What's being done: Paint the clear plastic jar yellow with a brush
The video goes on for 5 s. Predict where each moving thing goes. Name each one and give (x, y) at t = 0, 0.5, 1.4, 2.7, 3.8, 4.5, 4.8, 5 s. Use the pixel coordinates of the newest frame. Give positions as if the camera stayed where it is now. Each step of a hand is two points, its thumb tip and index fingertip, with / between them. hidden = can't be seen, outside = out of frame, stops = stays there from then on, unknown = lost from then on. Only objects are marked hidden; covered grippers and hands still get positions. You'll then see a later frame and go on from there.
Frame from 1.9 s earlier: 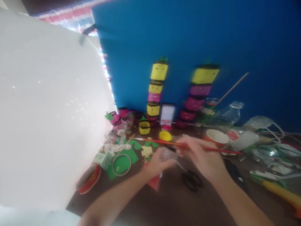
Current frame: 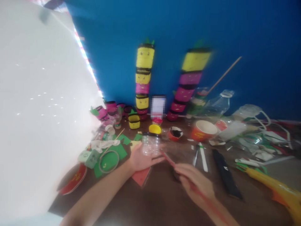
clear plastic jar with black rim: (151, 144) (156, 161) (159, 159) (159, 163) (159, 163) (158, 163) (158, 161) (155, 159)
long red paintbrush: (193, 185) (150, 182) (152, 177) stops
left hand: (142, 141)/(158, 142) (146, 149)/(162, 170) (149, 150)/(165, 164) (148, 155)/(167, 172) (148, 155)/(165, 171) (150, 154)/(166, 169) (147, 154)/(164, 167) (144, 151)/(163, 164)
right hand: (178, 176)/(174, 171) (171, 158)/(167, 161) (178, 157)/(179, 161) (176, 155)/(177, 161) (178, 155)/(177, 161) (186, 153)/(184, 158) (177, 170)/(171, 167) (171, 179)/(162, 171)

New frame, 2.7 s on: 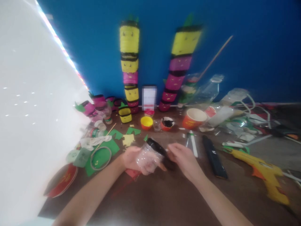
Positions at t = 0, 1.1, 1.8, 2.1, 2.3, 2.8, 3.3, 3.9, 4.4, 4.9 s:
clear plastic jar with black rim: (150, 155) (151, 155) (150, 154) (149, 153) (146, 151) (146, 150) (140, 140) (130, 129) (132, 129) (133, 129)
long red paintbrush: (143, 171) (143, 171) (143, 171) (144, 171) (144, 171) (144, 174) (160, 181) (209, 148) (178, 120) (169, 122)
left hand: (139, 148)/(159, 162) (139, 148)/(157, 162) (141, 146)/(157, 160) (137, 147)/(156, 158) (135, 144)/(154, 155) (135, 144)/(155, 153) (130, 142)/(148, 141) (126, 132)/(134, 127) (129, 131)/(136, 127) (130, 131)/(137, 127)
right hand: (167, 145)/(168, 150) (169, 145)/(169, 150) (177, 141)/(176, 147) (168, 159)/(163, 157) (163, 169)/(154, 162) (148, 179)/(143, 177) (167, 181)/(160, 179) (192, 138)/(189, 139) (163, 119)/(163, 120) (158, 121)/(157, 122)

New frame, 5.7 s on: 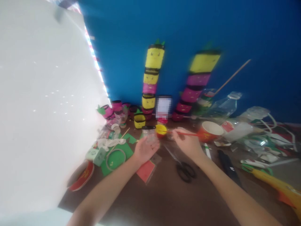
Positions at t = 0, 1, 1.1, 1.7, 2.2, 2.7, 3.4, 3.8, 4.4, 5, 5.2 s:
clear plastic jar with black rim: (150, 136) (155, 138) (157, 138) (160, 139) stops
long red paintbrush: (185, 134) (224, 163) (221, 174) (220, 167) (219, 165) (218, 165) (217, 164) stops
left hand: (147, 136)/(153, 134) (154, 141)/(159, 136) (156, 142)/(160, 136) (157, 144)/(162, 138) (158, 145)/(164, 138) (158, 146)/(163, 139) (157, 145)/(162, 141) (155, 144)/(161, 141) (158, 147)/(163, 141) stops
right hand: (175, 132)/(173, 134) (210, 156)/(208, 152) (206, 161)/(206, 160) (201, 161)/(203, 162) (200, 156)/(199, 156) (199, 156)/(197, 156) (198, 155)/(198, 155) (199, 154)/(198, 154) (202, 153)/(197, 154) (199, 154)/(194, 153) (200, 153)/(195, 153)

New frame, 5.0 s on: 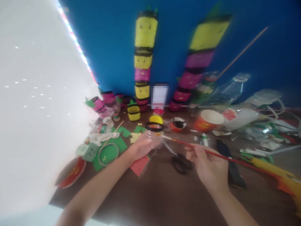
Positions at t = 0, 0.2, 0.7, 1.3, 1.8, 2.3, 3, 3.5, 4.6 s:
clear plastic jar with black rim: (154, 132) (154, 132) (152, 131) (144, 128) (142, 127) (143, 127) (149, 128) (155, 131) (155, 132)
long red paintbrush: (216, 154) (217, 154) (217, 153) (216, 149) (181, 128) (180, 126) (216, 142) (218, 150) (220, 151)
left hand: (151, 140)/(157, 132) (150, 140)/(155, 134) (146, 136)/(155, 132) (137, 127)/(148, 127) (136, 127)/(148, 126) (136, 126)/(152, 128) (143, 128)/(152, 128) (148, 133)/(156, 132) (148, 135)/(155, 132)
right hand: (195, 146)/(190, 145) (196, 145)/(192, 144) (199, 144)/(194, 145) (195, 138)/(191, 138) (164, 123)/(163, 125) (165, 125)/(166, 129) (202, 134)/(199, 134) (199, 142)/(197, 142) (204, 143)/(202, 144)

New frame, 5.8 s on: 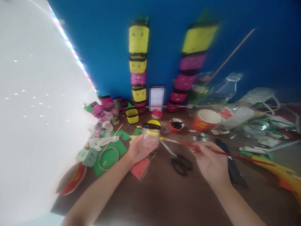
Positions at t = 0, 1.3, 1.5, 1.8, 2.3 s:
left hand: (143, 135)/(153, 134) (148, 141)/(153, 135) (144, 137)/(153, 135) (148, 141)/(152, 135) (145, 137)/(153, 134)

